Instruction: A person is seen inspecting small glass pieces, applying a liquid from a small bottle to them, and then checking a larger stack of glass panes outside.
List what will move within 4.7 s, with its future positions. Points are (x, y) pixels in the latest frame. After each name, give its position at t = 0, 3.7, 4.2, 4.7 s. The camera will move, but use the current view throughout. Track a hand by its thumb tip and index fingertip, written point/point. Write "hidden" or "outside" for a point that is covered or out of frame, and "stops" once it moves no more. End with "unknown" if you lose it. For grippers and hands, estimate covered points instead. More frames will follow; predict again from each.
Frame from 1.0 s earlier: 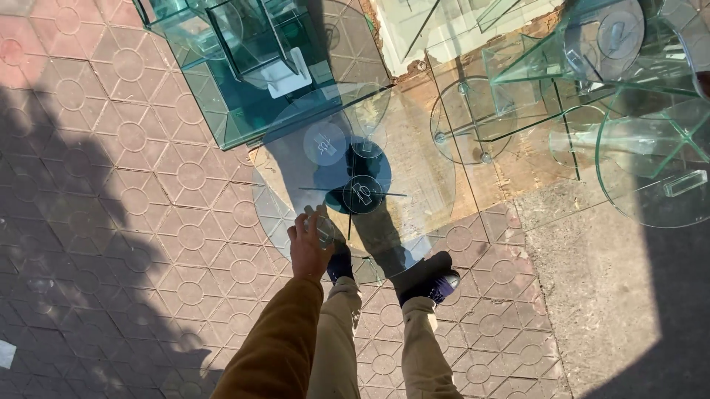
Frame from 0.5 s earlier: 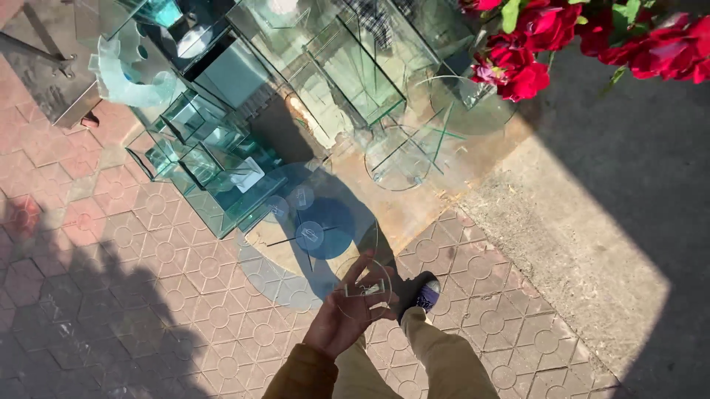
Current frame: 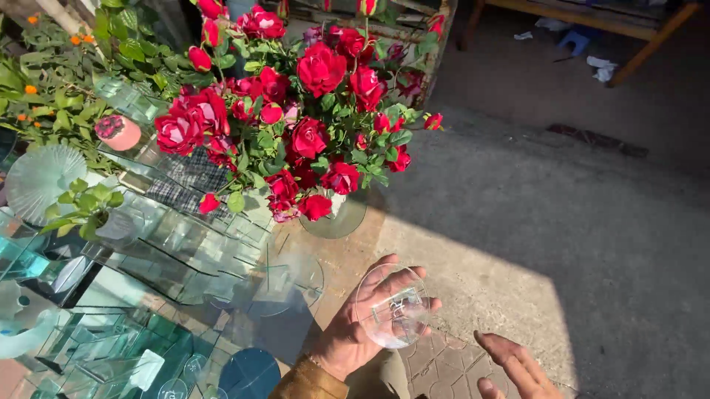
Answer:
round glass lid with handle: (393, 306) hidden outside outside
right hand: (483, 376)/(479, 339) (390, 289)/(391, 291) outside outside

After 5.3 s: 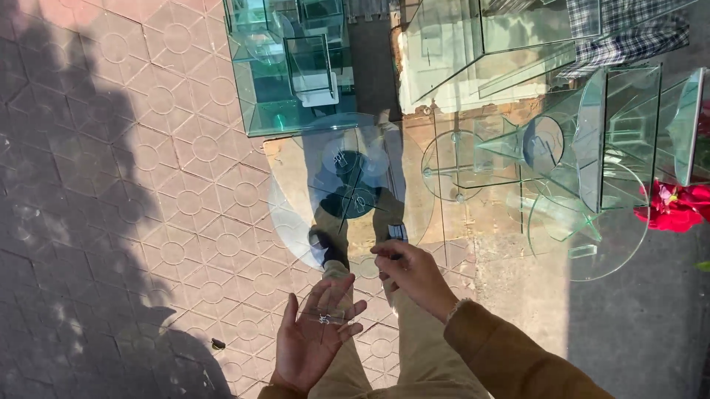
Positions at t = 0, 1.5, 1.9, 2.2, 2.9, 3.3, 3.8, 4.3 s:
round glass lid with handle: (325, 318) (330, 270) (313, 273) (308, 283) (349, 262) (449, 322) outside outside
round glass lid marked 10: (358, 201) (333, 269) (314, 273) (308, 282) (353, 260) (435, 305) (504, 382) outside
larger round glass lid with handle: (342, 160) (342, 160) (342, 160) (343, 136) (351, 257) (448, 317) outside outside
left hand: (293, 294)/(332, 282) (303, 252)/(334, 237) (290, 261)/(314, 248) (321, 285)/(317, 273) (314, 246)/(346, 229) (392, 278)/(445, 261) (493, 369)/(552, 368) outside
right hand: (378, 261)/(371, 252) (321, 292)/(338, 262) (331, 225)/(338, 198) (336, 171)/(328, 136) (344, 296)/(374, 255) (445, 379)/(487, 341) outside outside

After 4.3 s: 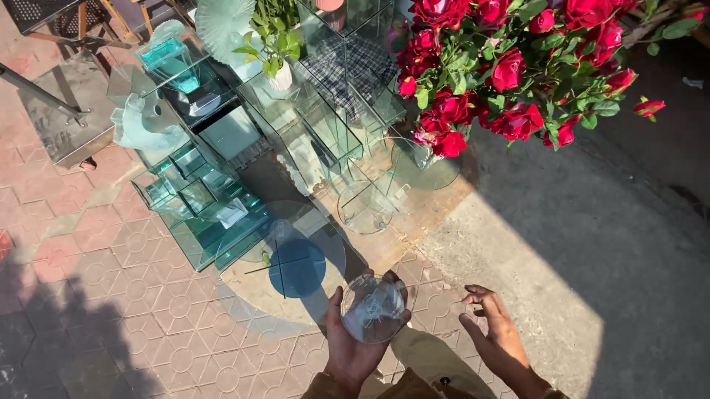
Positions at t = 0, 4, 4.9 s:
round glass lid with handle: (374, 309) outside outside
round glass lid marked 10: (374, 309) outside outside
larger round glass lid with handle: (374, 308) outside outside
left hand: (342, 286)/(374, 274) outside outside
right hand: (464, 320)/(464, 310) outside outside

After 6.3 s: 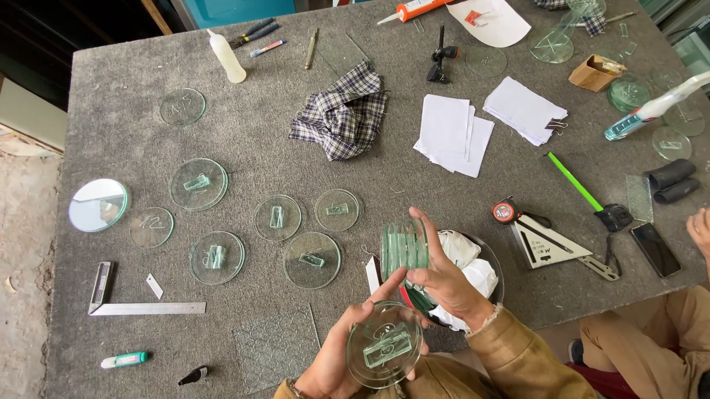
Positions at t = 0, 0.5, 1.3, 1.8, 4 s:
round glass lid with handle: (385, 345) (385, 340) (384, 339) (381, 337) (271, 341)
round glass lid marked 10: (385, 345) (385, 340) (384, 339) (381, 337) (271, 341)
larger round glass lid with handle: (385, 345) (379, 344) (375, 344) (380, 339) (255, 344)
stack of small green glass discs: (405, 248) (408, 248) (401, 251) (415, 224) (449, 195)
left hand: (373, 301)/(409, 270) (375, 295)/(408, 268) (371, 296)/(411, 272) (361, 293)/(407, 283) (231, 339)/(266, 314)
right hand: (409, 275)/(412, 212) (407, 279)/(415, 209) (398, 288)/(407, 214) (413, 248)/(428, 192) (389, 334)/(398, 334)

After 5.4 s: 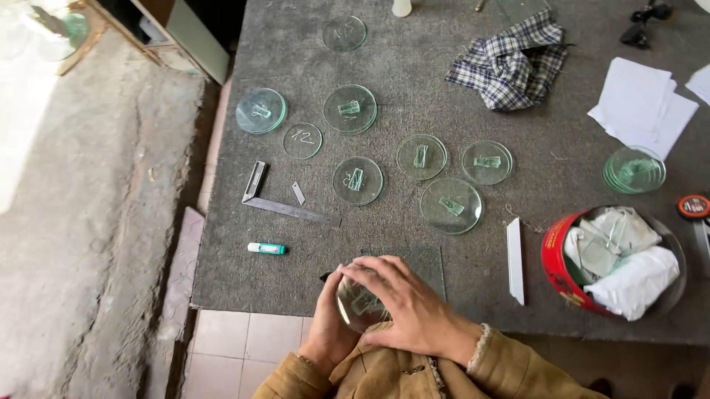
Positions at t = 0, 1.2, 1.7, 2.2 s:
round glass lid with handle: (364, 299) (306, 290) (274, 271) (293, 272)
round glass lid marked 10: (364, 299) (458, 273) (477, 273) hidden
left hand: (343, 265)/(373, 267) (286, 272)/(313, 262) (289, 265)/(277, 252) (310, 278)/(284, 250)
right hand: (364, 341)/(345, 270) (488, 257)/(448, 250) (461, 270)/(477, 255) (458, 280)/(477, 257)

